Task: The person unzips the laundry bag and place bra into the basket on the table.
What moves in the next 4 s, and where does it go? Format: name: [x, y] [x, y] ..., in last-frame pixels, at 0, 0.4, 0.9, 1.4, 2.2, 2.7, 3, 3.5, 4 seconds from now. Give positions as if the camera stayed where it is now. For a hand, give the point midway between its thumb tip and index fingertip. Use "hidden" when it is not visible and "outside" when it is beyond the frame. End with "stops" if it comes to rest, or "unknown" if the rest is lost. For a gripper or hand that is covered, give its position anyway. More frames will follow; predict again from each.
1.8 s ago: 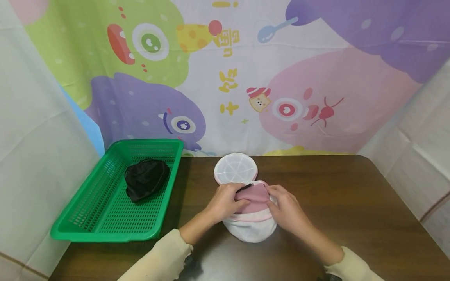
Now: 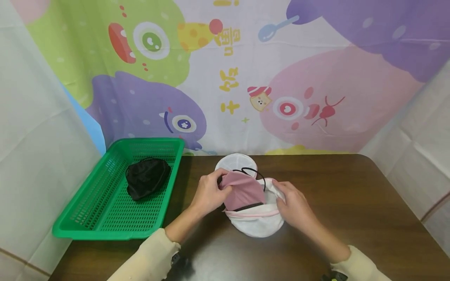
pink bra with black straps: [243, 191] [241, 187] [239, 185] [235, 184] [226, 186] [219, 185] [213, 184] [205, 180] [194, 177]
left hand: [228, 178] [225, 174] [223, 172] [219, 172] [210, 174] [204, 173] [200, 173] [192, 171] [182, 167]

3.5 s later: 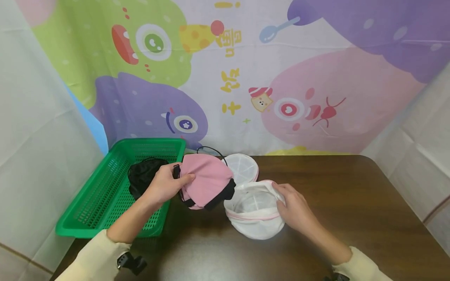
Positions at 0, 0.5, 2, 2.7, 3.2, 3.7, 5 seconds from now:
pink bra with black straps: [206, 180] [196, 177] [162, 161] [157, 156] [152, 153] [150, 154] [149, 159]
left hand: [193, 171] [183, 167] [153, 160] [147, 154] [144, 153] [142, 154] [138, 156]

